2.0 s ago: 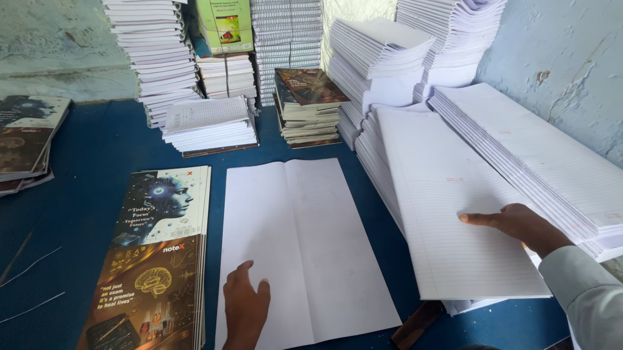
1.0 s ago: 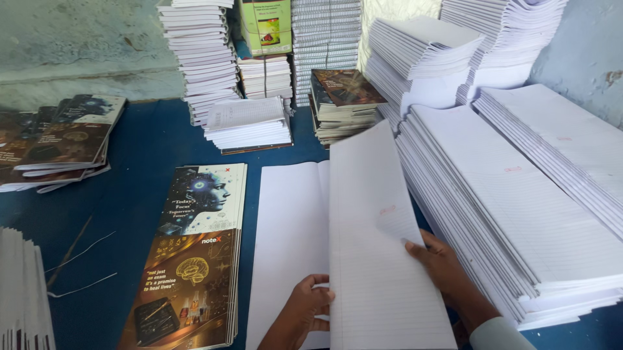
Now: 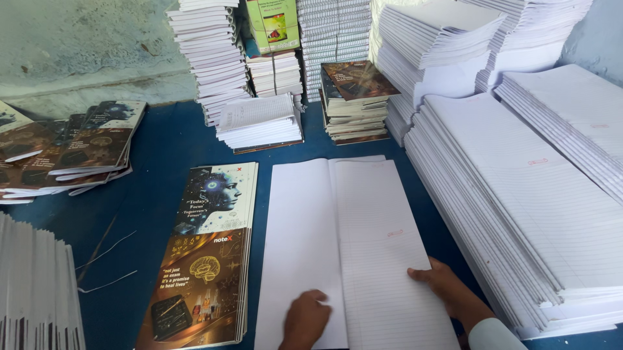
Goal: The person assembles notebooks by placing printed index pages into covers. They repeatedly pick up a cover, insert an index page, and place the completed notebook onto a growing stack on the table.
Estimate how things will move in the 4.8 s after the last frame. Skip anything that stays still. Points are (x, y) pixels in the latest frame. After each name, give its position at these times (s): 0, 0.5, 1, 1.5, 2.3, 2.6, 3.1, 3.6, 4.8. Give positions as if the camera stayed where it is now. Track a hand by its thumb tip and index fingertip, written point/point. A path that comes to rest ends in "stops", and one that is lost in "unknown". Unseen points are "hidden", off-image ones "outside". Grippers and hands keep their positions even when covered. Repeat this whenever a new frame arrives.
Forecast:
folded bundle of ruled pages: (386, 255) (389, 258) (389, 257) (388, 257) (388, 255) (389, 252) (389, 249) (383, 242) (381, 244)
white printed index sheet: (321, 251) (325, 254) (328, 254) (326, 255) (327, 254) (327, 253) (322, 254) (312, 254) (307, 249)
left hand: (327, 310)/(324, 301) (287, 317)/(256, 310) (288, 319)/(266, 316) (274, 304)/(261, 297) (276, 296)/(265, 292) (271, 283)/(267, 284) (268, 283)/(264, 285) (265, 289)/(259, 288) (284, 269)/(282, 274)
right hand: (409, 271)/(416, 269) (412, 273)/(418, 274) (413, 273)/(418, 274) (411, 272)/(417, 272) (410, 270)/(417, 269) (412, 265)/(419, 259) (413, 261)/(416, 251) (406, 255)/(412, 246) (403, 256)/(408, 250)

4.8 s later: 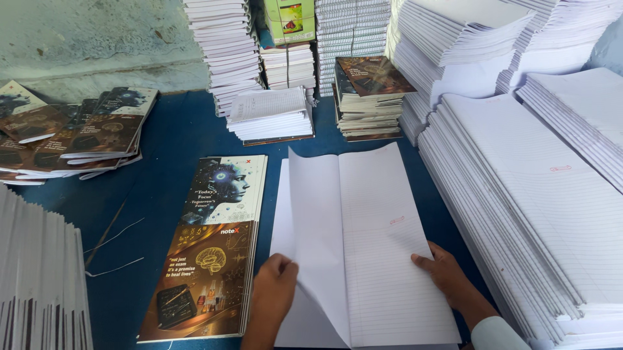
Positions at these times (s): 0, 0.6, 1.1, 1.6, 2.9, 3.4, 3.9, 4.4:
folded bundle of ruled pages: (391, 243) (417, 263) (421, 267) hidden hidden hidden hidden hidden
white printed index sheet: (327, 245) (370, 239) (377, 248) (374, 246) (344, 233) (337, 269) (337, 268) (349, 240)
left hand: (293, 263)/(291, 268) (370, 268)/(378, 278) (349, 301)/(345, 286) (326, 275)/(337, 276) (318, 255)/(316, 244) (315, 284)/(309, 275) (317, 284)/(312, 273) (297, 234)/(318, 244)
right hand: (413, 256)/(418, 250) (406, 262)/(408, 259) (403, 264)/(408, 258) (402, 263)/(408, 253) (390, 270)/(385, 256) (370, 291)/(372, 283) (379, 295)/(372, 291) (400, 269)/(390, 267)

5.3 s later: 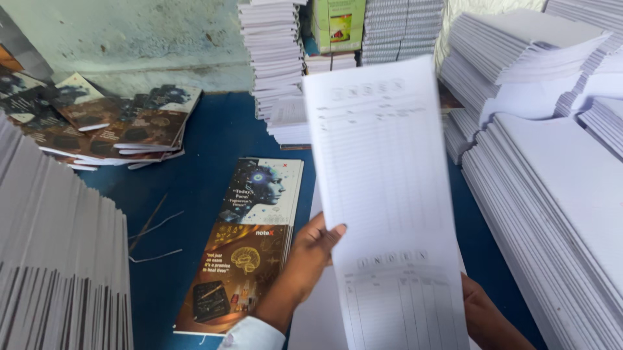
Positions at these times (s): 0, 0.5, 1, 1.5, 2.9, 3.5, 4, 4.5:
white printed index sheet: (391, 228) (395, 232) (375, 238) (365, 242) (361, 245) (363, 244) stops
left hand: (341, 228)/(347, 213) (320, 194)/(346, 204) (296, 179)/(261, 130) (263, 138)/(252, 117) (279, 162)/(294, 145) (288, 179)/(306, 180) (320, 192)/(329, 192) (341, 202)/(344, 198)
right hand: (432, 287)/(425, 277) (440, 291)/(427, 279) (429, 306)/(418, 293) (432, 313)/(424, 305) (421, 315)/(412, 301) (416, 311)/(403, 304) (419, 303)/(404, 299) (410, 310)/(397, 310)

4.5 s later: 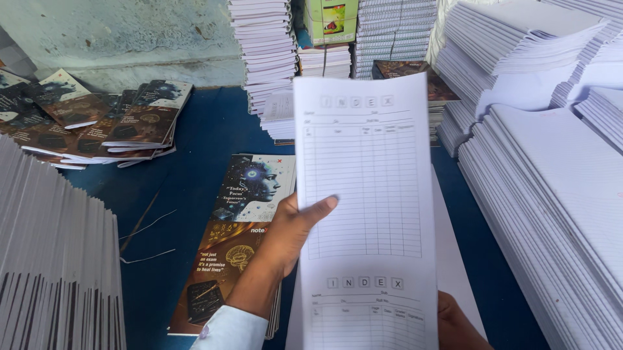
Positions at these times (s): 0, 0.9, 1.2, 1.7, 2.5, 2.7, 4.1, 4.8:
white printed index sheet: (366, 241) (369, 223) (372, 228) (391, 234) (382, 244) (384, 247) (404, 261) (438, 258)
printed noteX notebook cover: (237, 234) (237, 234) (237, 234) (237, 234) (237, 234) (237, 234) (254, 232) (326, 242)
left hand: (337, 202)/(340, 197) (328, 188)/(334, 177) (332, 190)/(336, 179) (333, 207)/(342, 195) (341, 216)/(343, 200) (340, 219)/(341, 203) (277, 254)/(277, 256) (341, 276)/(340, 276)
right hand: (410, 309)/(398, 308) (428, 269)/(409, 266) (411, 270)/(415, 264) (429, 266)/(422, 257) (407, 274)/(411, 268) (413, 274)/(411, 268) (423, 276)/(427, 268) (463, 273)/(466, 259)

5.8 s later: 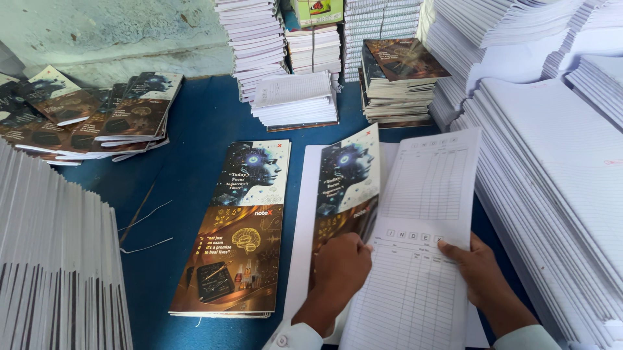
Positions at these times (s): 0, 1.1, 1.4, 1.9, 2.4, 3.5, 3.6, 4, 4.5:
white printed index sheet: (417, 238) (444, 187) hidden hidden hidden hidden hidden hidden hidden
printed noteX notebook cover: (343, 219) (381, 226) (386, 222) stops
left hand: (369, 246)/(361, 254) (327, 205)/(337, 205) (323, 204)/(339, 203) (323, 204)/(336, 203) (324, 202)/(342, 203) (337, 201)/(347, 200) (336, 201)/(347, 201) (340, 203)/(348, 199) (342, 203)/(348, 200)
right hand: (442, 244)/(446, 236) (430, 245)/(422, 231) (427, 254)/(420, 235) (432, 251)/(423, 238) (434, 252)/(425, 239) (431, 250)/(422, 239) (431, 251)/(423, 238) (431, 250)/(422, 245) (455, 241)/(436, 250)

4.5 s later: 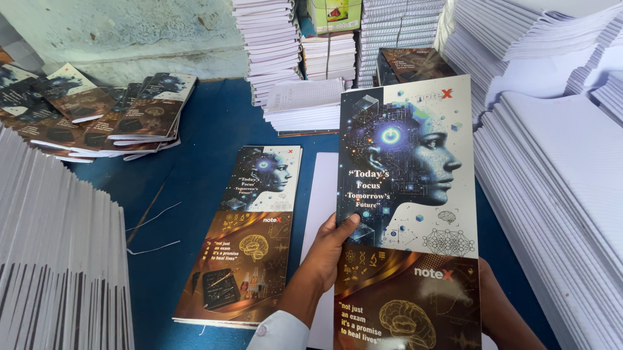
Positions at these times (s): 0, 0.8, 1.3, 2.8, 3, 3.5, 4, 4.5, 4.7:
printed noteX notebook cover: (407, 237) (396, 223) (390, 215) outside outside outside outside outside outside
left hand: (359, 215)/(365, 212) (347, 208)/(353, 203) (338, 194)/(345, 185) outside outside outside outside outside outside
right hand: (472, 259)/(451, 267) (436, 265)/(431, 246) (429, 263)/(430, 242) outside unknown

